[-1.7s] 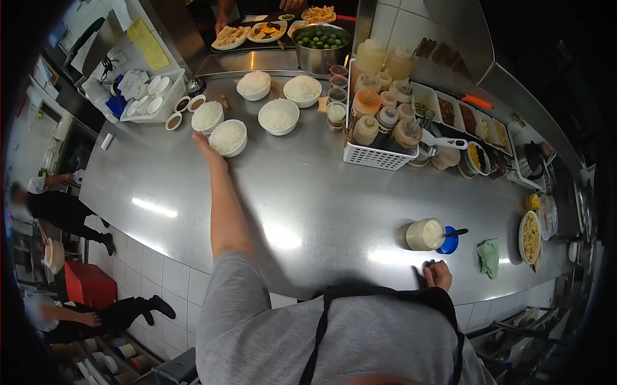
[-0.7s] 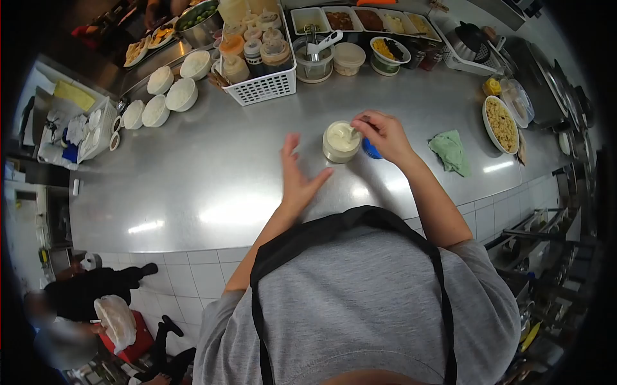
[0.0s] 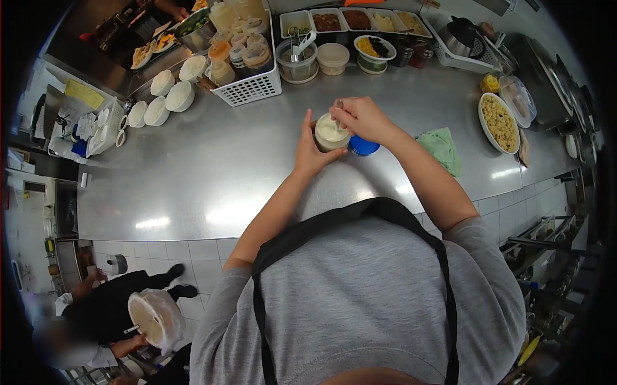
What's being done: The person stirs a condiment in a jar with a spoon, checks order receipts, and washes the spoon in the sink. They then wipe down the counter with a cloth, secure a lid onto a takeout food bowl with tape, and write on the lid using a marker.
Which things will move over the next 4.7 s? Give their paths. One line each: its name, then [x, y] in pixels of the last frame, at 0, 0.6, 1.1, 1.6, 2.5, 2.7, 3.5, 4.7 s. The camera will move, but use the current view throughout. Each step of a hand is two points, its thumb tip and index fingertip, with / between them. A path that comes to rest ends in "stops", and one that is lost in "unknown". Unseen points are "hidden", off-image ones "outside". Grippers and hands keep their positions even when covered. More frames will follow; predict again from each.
metal spoon: [339, 116] [344, 112] [350, 110] [340, 111] [337, 125] [339, 114] [340, 118] [358, 130]
left hand: [346, 153]/[307, 111] [344, 155]/[308, 112] [345, 153]/[309, 112] [344, 153]/[309, 113] [334, 157]/[313, 107] [331, 156]/[315, 104] [332, 158]/[316, 106] [343, 157]/[313, 113]
right hand: [333, 108]/[338, 117] [336, 106]/[341, 115] [355, 95]/[358, 101] [342, 102]/[346, 105] [350, 114]/[346, 116] [348, 106]/[344, 107] [331, 106]/[336, 113] [375, 133]/[378, 133]

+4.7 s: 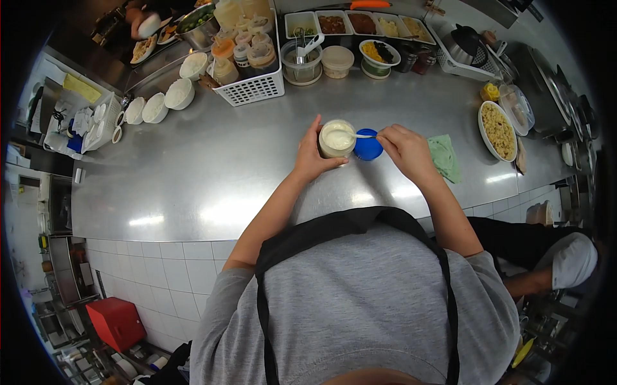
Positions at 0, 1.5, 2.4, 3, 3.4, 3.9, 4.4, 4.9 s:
right hand: [381, 140]/[384, 140] [368, 120]/[373, 122] [386, 155]/[388, 149] [381, 155]/[382, 150] stops

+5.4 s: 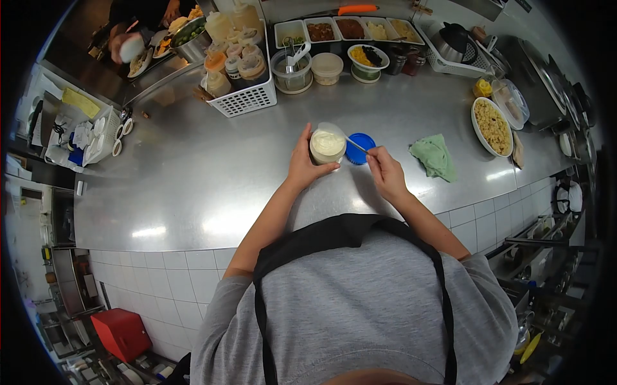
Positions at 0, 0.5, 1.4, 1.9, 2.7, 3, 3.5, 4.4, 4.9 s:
jar of white condiment: [327, 145] [327, 145] [328, 146] [318, 140] [318, 140] [318, 140] [324, 169] [370, 136] [420, 136]
blue jar lid: [360, 148] [360, 148] [360, 148] [365, 148] [362, 138] [329, 131] [337, 151] [379, 116] [436, 123]
metal spoon: [349, 141] [346, 147] [387, 114] [407, 127] [388, 108] [325, 100] [318, 120] [419, 69] [426, 74]
right hand: [367, 159]/[368, 157] [366, 161]/[367, 158] [388, 141]/[386, 138] [390, 147]/[401, 152] [363, 161]/[384, 148] [332, 150]/[349, 127] [355, 170]/[351, 138] [412, 116]/[429, 107] [428, 119]/[438, 107]

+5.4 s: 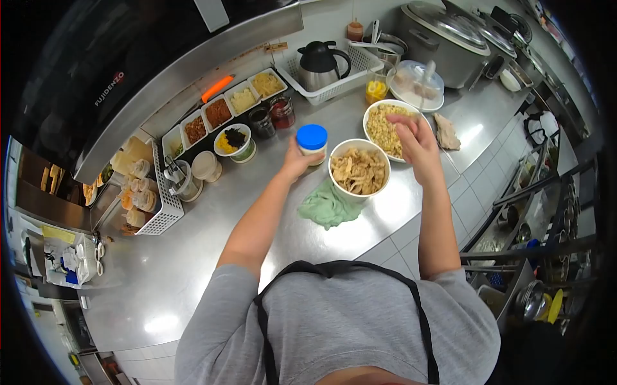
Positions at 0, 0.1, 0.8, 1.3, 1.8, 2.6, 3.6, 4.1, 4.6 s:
jar of white condiment: [311, 149] [324, 136] [340, 104] stops
blue jar lid: [311, 136] [323, 122] [340, 96] stops
metal spoon: [424, 91] [438, 102] [169, 288] [114, 338] [43, 282] hidden [37, 285] hidden hidden
printed order receipt: hidden hidden hidden hidden hidden [24, 257] [50, 295] hidden hidden
printed order receipt: hidden hidden hidden hidden hidden hidden [45, 296] [51, 282] [61, 279]
printed order receipt: hidden hidden hidden hidden hidden hidden [45, 308] [48, 294] [56, 291]
left hand: [322, 155]/[300, 133] [329, 144]/[305, 121] [179, 350]/[172, 350] [173, 367]/[170, 364] [204, 382]/[205, 383] [112, 367]/[112, 366] [43, 301]/[42, 293] [47, 285]/[47, 277] [57, 282]/[58, 275]
right hand: [398, 127]/[402, 127] [412, 134]/[413, 132] [189, 305]/[190, 295] [124, 343]/[125, 342] [55, 290]/[54, 293] unknown

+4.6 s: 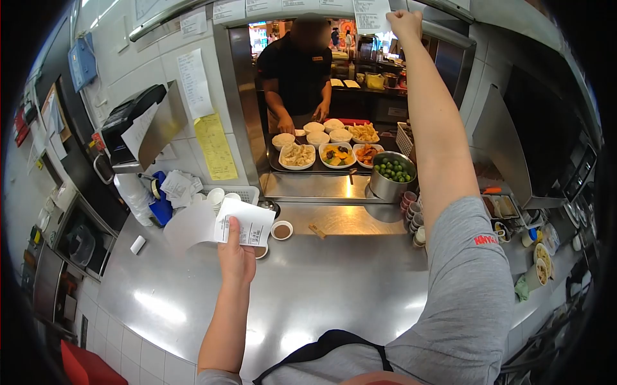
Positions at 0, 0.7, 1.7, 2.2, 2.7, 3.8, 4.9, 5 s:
metal spoon: hidden hidden [340, 224] outside hidden hidden hidden hidden
printed order receipt: [245, 223] [246, 231] [335, 299] outside hidden hidden hidden hidden
left hand: [230, 218]/[234, 209] [232, 225]/[236, 217] [338, 299]/[341, 294] outside unknown
right hand: [388, 15]/[395, 17] [380, 6]/[384, 8] [323, 286]/[331, 262] outside unknown

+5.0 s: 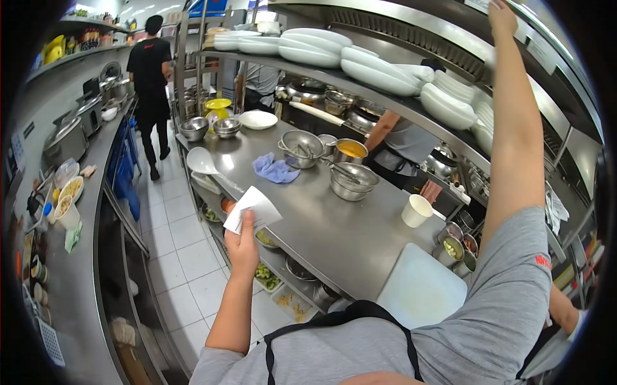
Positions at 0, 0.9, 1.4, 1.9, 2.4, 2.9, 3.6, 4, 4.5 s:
metal spoon: [216, 173] [500, 314] hidden hidden hidden hidden hidden hidden hidden
printed order receipt: [253, 210] [475, 344] hidden hidden hidden hidden hidden hidden hidden
left hand: [247, 212]/[251, 204] [479, 343]/[481, 338] unknown
right hand: [490, 2]/outside [489, 334]/[477, 329] unknown

